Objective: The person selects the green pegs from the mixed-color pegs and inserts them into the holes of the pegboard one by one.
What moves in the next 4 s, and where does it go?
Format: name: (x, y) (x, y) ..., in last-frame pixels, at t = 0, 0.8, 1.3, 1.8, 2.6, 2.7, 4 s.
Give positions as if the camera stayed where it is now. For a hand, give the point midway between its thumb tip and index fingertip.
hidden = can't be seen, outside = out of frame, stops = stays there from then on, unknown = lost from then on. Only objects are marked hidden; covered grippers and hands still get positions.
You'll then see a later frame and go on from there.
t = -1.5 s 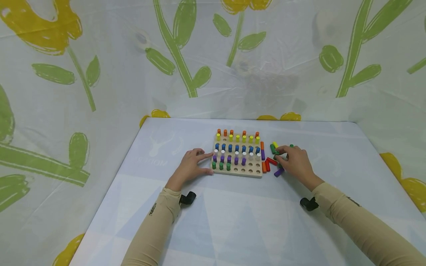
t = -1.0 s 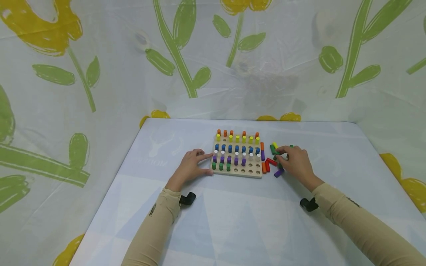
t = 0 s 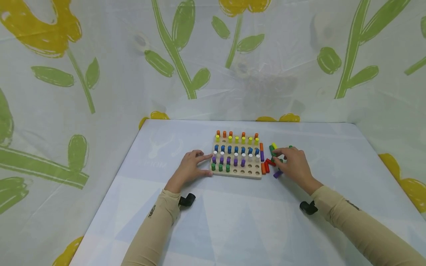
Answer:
green wooden peg: (278, 157) (272, 159) (269, 162) (265, 164) (259, 166) (257, 167) (251, 168)
right hand: (273, 157) (268, 161) (265, 163) (261, 164) (255, 167) (254, 167) (247, 168)

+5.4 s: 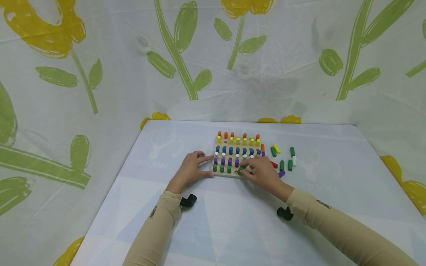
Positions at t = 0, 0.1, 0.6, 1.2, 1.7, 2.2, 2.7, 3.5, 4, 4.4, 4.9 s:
right hand: (238, 170) (238, 170) (236, 170) (236, 170) (238, 171) (241, 170) (246, 170) (257, 169) (262, 169) (266, 169) (273, 169)

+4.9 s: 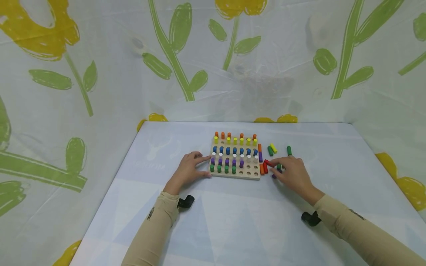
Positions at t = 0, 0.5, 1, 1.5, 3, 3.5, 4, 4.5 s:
right hand: (270, 168) (275, 167) (276, 165) (276, 164) stops

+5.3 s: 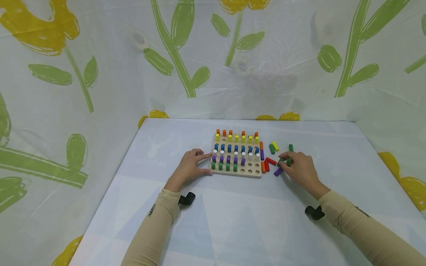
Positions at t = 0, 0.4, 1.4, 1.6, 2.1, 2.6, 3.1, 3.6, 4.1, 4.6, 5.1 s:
green wooden peg: (283, 160) (283, 160) (275, 160) (274, 160) (270, 162) (267, 162) (263, 164) (256, 166) (252, 166) (246, 167) (244, 168)
right hand: (280, 161) (281, 161) (272, 161) (270, 161) (266, 163) (263, 164) (259, 165) (252, 165) (248, 166) (244, 168) (242, 168)

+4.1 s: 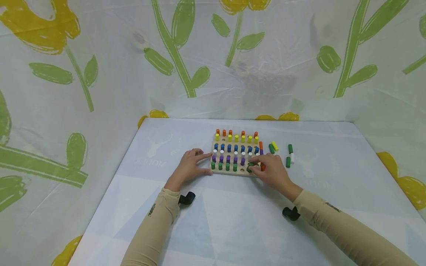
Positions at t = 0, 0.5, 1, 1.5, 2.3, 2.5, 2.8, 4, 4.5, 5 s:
green wooden peg: (252, 166) (246, 167) (244, 168) stops
right hand: (248, 165) (243, 168) (242, 168) (244, 168) (252, 168) (254, 167) (258, 168) (274, 167) (282, 165) (286, 162)

